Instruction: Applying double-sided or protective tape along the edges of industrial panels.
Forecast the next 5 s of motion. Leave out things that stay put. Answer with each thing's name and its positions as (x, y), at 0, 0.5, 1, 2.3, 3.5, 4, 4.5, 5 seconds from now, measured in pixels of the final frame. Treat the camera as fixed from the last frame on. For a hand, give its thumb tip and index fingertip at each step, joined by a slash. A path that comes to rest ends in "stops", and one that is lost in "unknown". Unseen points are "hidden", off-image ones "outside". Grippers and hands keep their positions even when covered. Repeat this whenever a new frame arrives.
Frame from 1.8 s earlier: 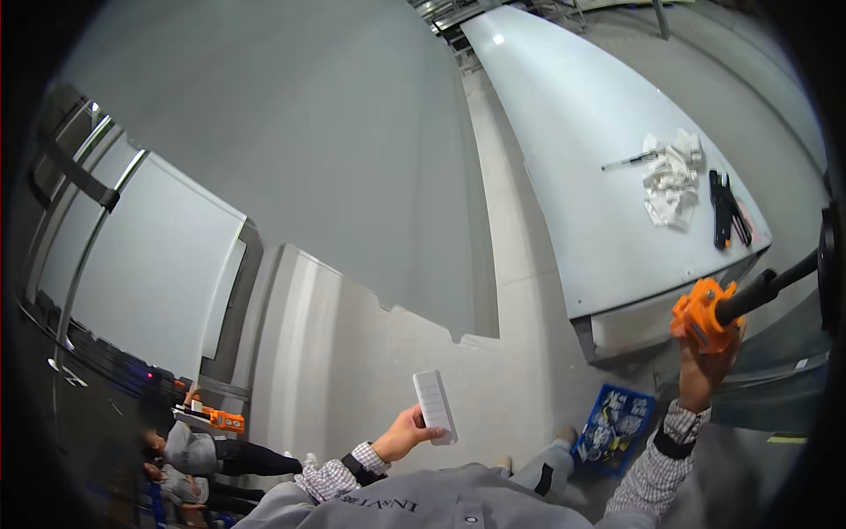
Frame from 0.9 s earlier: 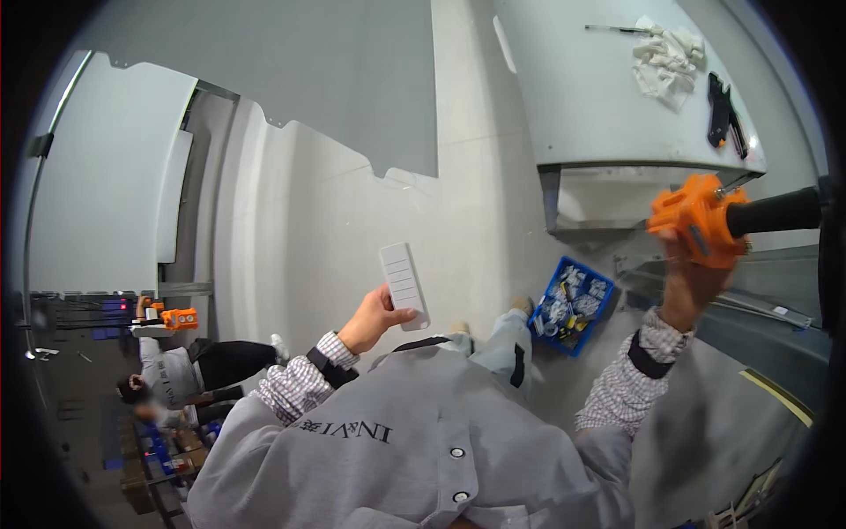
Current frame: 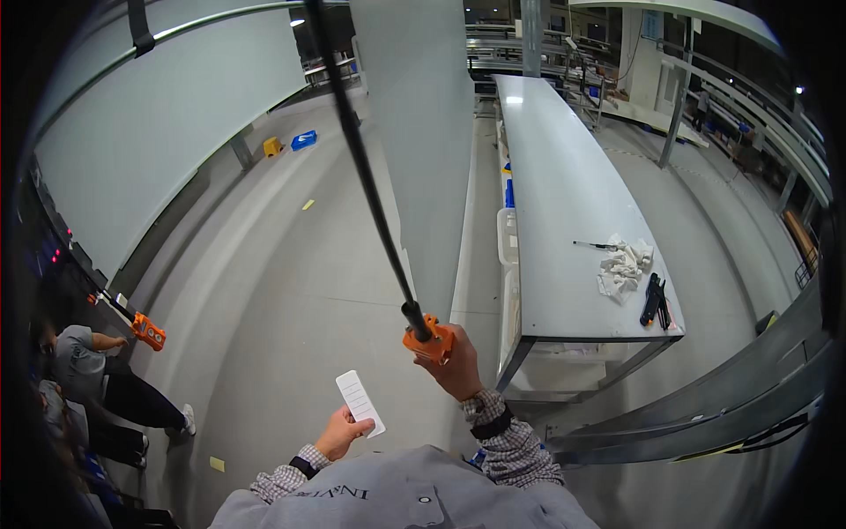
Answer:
white remote control: (360, 403) (347, 406) (320, 423) (291, 443) (290, 524) outside outside hidden
orange pendant hoist controller: (428, 340) (514, 367) (445, 288) stops
long white-topped work table: (562, 185) (562, 185) (562, 185) (552, 231) hidden hidden hidden hidden
left hand: (372, 422)/(369, 406) (361, 422)/(358, 411) (333, 434)/(328, 423) (298, 454)/(298, 444) (307, 524)/(295, 519) outside outside outside
right hand: (416, 361)/(435, 331) (522, 367)/(523, 347) (583, 342)/(573, 354) (536, 342)/(540, 338) (387, 424)/(391, 430) outside outside unknown

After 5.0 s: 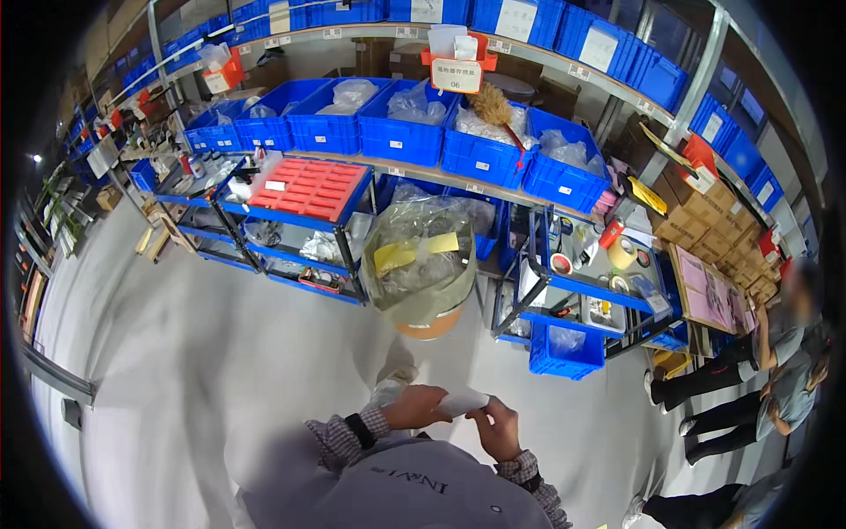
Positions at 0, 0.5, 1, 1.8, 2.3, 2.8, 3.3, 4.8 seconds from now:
white remote control: (461, 402) (463, 106) (442, 59) hidden hidden hidden hidden hidden
left hand: (452, 418)/(447, 403) (467, 117)/(462, 115) (440, 66)/(441, 61) (524, 383)/(532, 379) (533, 516)/(532, 514) outside outside outside
right hand: (475, 410)/(475, 401) (503, 284)/(509, 272) (486, 338)/(492, 339) (475, 482)/(480, 486) outside unknown

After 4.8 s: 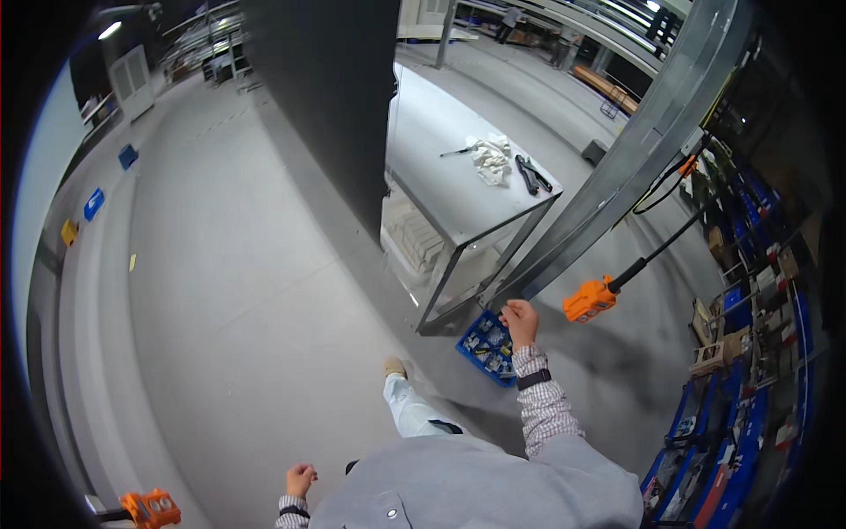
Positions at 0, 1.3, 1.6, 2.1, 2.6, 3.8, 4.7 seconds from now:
long white-topped work table: (449, 152) (449, 152) (480, 190) (484, 211) (385, 261) (361, 227) (431, 219)
left hand: (308, 468)/(310, 470) (261, 367)/(260, 369) (260, 342)/(260, 344) (209, 370)/(209, 373) (239, 333)/(240, 336) (251, 354)/(250, 357) (225, 257)/(225, 262)
right hand: (503, 305)/(507, 301) (478, 207)/(496, 202) (495, 236)/(497, 239) (498, 234)/(497, 237) (461, 284)/(464, 288) (463, 297)/(462, 293) (371, 218)/(368, 222)

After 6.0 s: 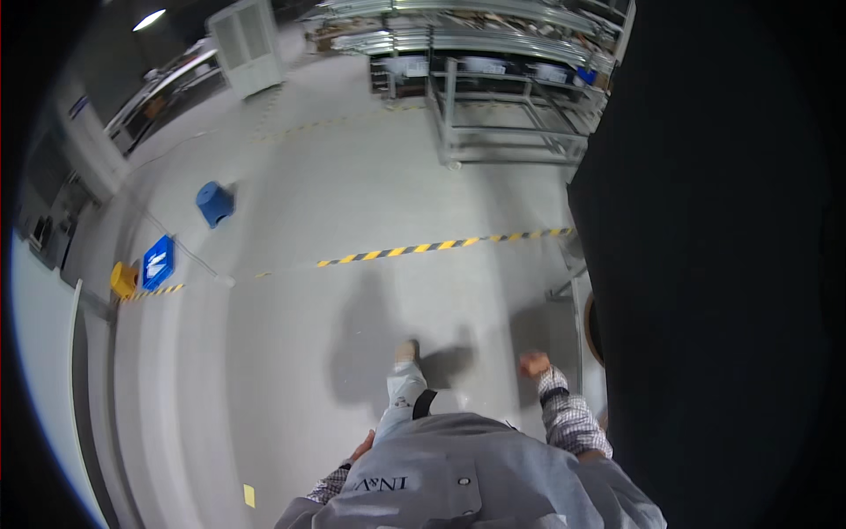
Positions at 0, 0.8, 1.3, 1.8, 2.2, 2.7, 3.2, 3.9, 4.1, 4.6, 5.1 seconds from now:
long white-topped work table: (590, 337) (590, 337) (590, 337) (700, 420) (702, 403) (704, 293) (675, 281) (684, 335) (678, 316) (596, 429) (573, 481)
left hand: (367, 431)/(372, 436) (538, 187)/(539, 193) (645, 250)/(641, 258) (683, 307)/(681, 321) (676, 306)/(672, 319) (673, 302)/(668, 317) (657, 288)/(651, 306) (647, 311)/(638, 326) (644, 310)/(633, 327) (648, 302)/(642, 321) (643, 301)/(636, 317)
right hand: (521, 358)/(519, 361) (562, 220)/(569, 216) (561, 234)/(562, 239) (534, 253)/(533, 263) (530, 247)/(527, 256) (584, 258)/(583, 267) (578, 270)/(576, 279) (549, 268)/(546, 274) (530, 268)/(525, 276) (434, 325)/(433, 330) (454, 372)/(452, 377)

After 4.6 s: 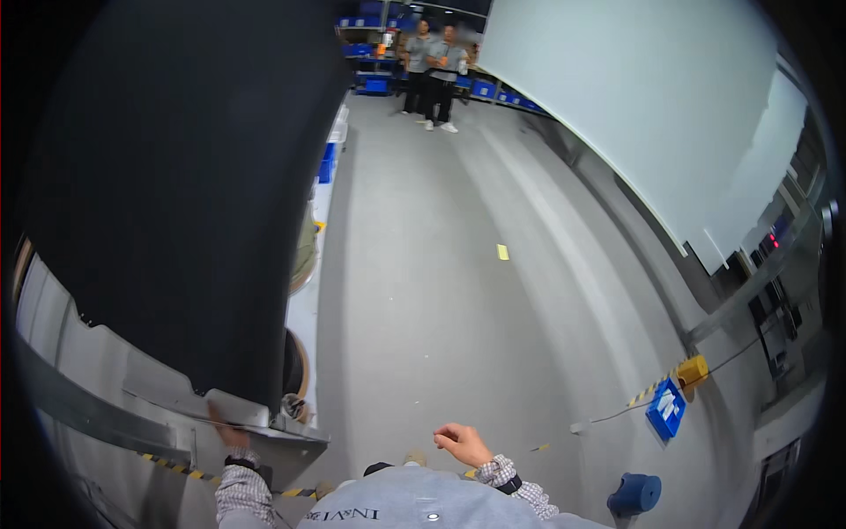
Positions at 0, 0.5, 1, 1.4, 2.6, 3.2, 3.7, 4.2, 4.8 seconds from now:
long white-topped work table: (297, 331) (334, 288) (304, 323) stops
large black and gray fabric sheet: (172, 198) (172, 198) (172, 198) (172, 198) (267, 98) (270, 81) (267, 94) (264, 100) (251, 96)
left hand: (209, 406)/(217, 396) (210, 412)/(217, 404) (215, 480)/(224, 471) (257, 456)/(265, 453) (269, 178)/(262, 187) (245, 213)/(236, 208) (232, 227)/(221, 230) (227, 196)/(225, 207) (267, 167)/(257, 174)
right hand: (436, 439)/(435, 437) (428, 397)/(426, 396) (426, 299)/(427, 301) (503, 336)/(505, 335) (334, 98)/(337, 99) (312, 84)/(317, 82) (302, 89)/(306, 86) (299, 101)/(299, 97) (304, 105)/(300, 102)

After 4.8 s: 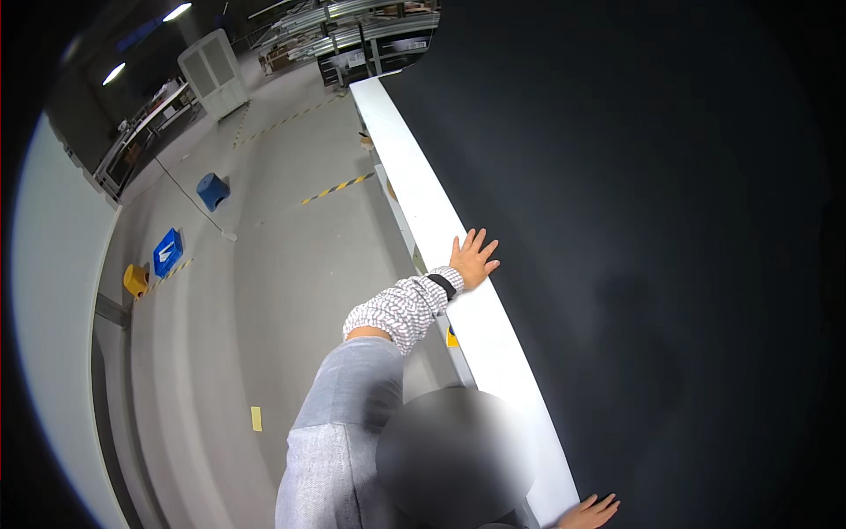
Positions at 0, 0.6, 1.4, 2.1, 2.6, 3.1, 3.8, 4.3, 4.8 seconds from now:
long white-topped work table: (482, 324) (482, 324) (490, 320) (518, 443) (522, 445) (478, 317) (484, 327) (527, 436) (498, 333)
large black and gray fabric sheet: (621, 251) (640, 243) stops
left hand: (497, 265)/(495, 242) (468, 277)/(465, 258) (467, 267)/(464, 247) (436, 227)/(442, 232) (439, 248)/(445, 252) (444, 253)/(448, 256) (441, 248)/(442, 251) (446, 256)/(454, 261) (463, 264)/(467, 273)
right hand: (600, 494)/(618, 495) (570, 527)/outside (578, 522)/outside (567, 508)/(572, 516) (568, 519)/(573, 525) (581, 502)/(585, 508) (574, 511)/(579, 516) (569, 519)/(573, 524) (587, 520)/(592, 524)

